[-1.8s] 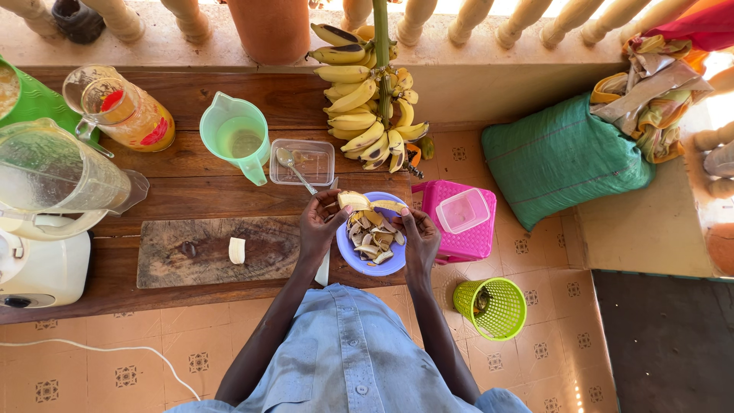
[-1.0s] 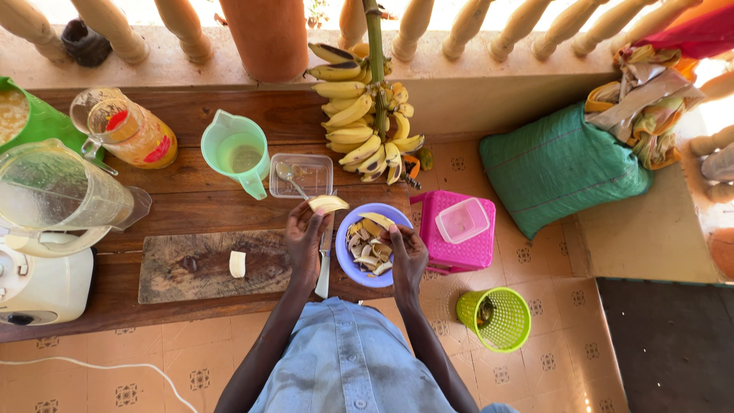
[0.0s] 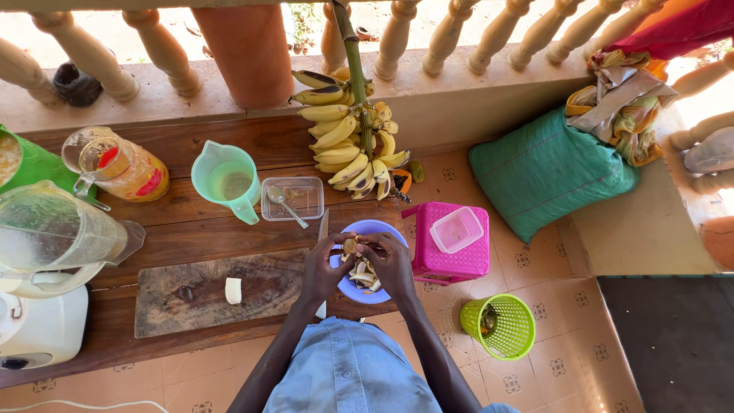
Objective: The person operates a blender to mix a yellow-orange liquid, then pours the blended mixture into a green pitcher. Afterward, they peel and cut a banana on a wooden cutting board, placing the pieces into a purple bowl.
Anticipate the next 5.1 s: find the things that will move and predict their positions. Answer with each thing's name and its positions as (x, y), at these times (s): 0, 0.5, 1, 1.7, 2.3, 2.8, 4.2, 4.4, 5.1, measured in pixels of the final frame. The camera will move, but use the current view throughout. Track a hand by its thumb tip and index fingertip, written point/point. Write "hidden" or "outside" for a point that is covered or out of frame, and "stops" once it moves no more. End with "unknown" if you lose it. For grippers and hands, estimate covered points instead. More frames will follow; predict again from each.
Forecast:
right hand: (357, 247)/(360, 238) (353, 253)/(359, 245) (358, 251)/(361, 245) (364, 248)/(367, 246) (381, 241)/(379, 243) (397, 237)/(396, 238) (378, 250)/(379, 245) (365, 250)/(365, 242) (359, 253)/(361, 243)

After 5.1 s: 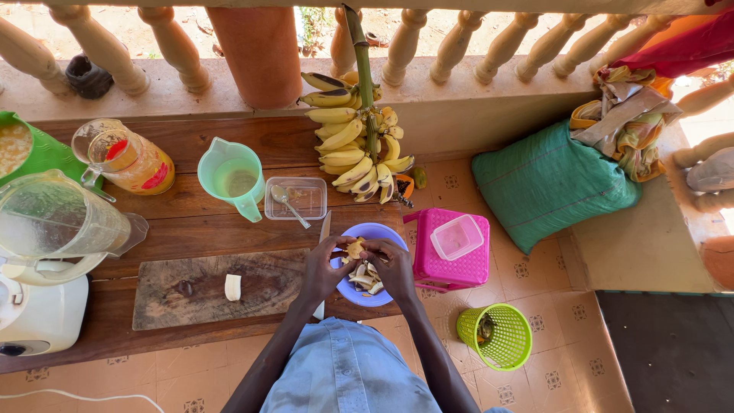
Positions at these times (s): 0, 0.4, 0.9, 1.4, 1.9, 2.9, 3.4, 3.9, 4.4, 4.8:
right hand: (362, 254)/(363, 243) (365, 251)/(367, 244) (365, 252)/(364, 245) (377, 241)/(372, 243) (404, 235)/(400, 232) (370, 247)/(379, 234) (366, 256)/(362, 242) (356, 261)/(360, 245) (361, 253)/(363, 247) (373, 245)/(373, 244)

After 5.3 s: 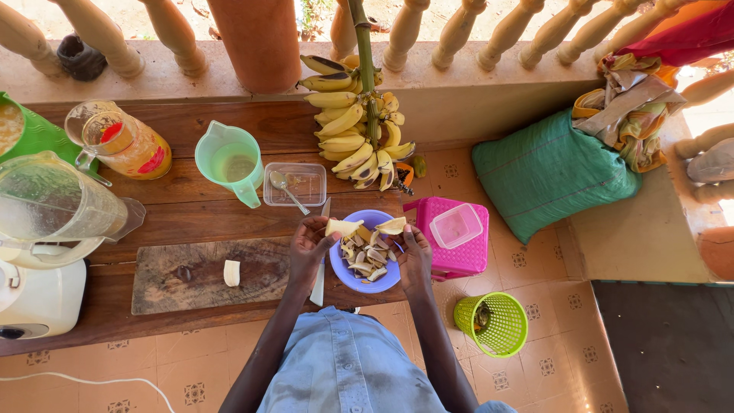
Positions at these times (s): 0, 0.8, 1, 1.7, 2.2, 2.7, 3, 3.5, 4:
left hand: (336, 237)/(327, 221) (340, 233)/(338, 222) (344, 237)/(344, 228) (343, 233)/(338, 227) (332, 230)/(330, 230) (328, 230)/(321, 230) (345, 233)/(340, 230) (346, 230)/(341, 226) (342, 226)/(337, 224)
right hand: (409, 228)/(401, 226) (370, 240)/(370, 225) (366, 241)/(368, 228) (360, 238)/(364, 231) (359, 246)/(363, 236) (366, 241)/(367, 238) (365, 242)/(366, 226) (363, 239)/(365, 232) (367, 249)/(373, 242)

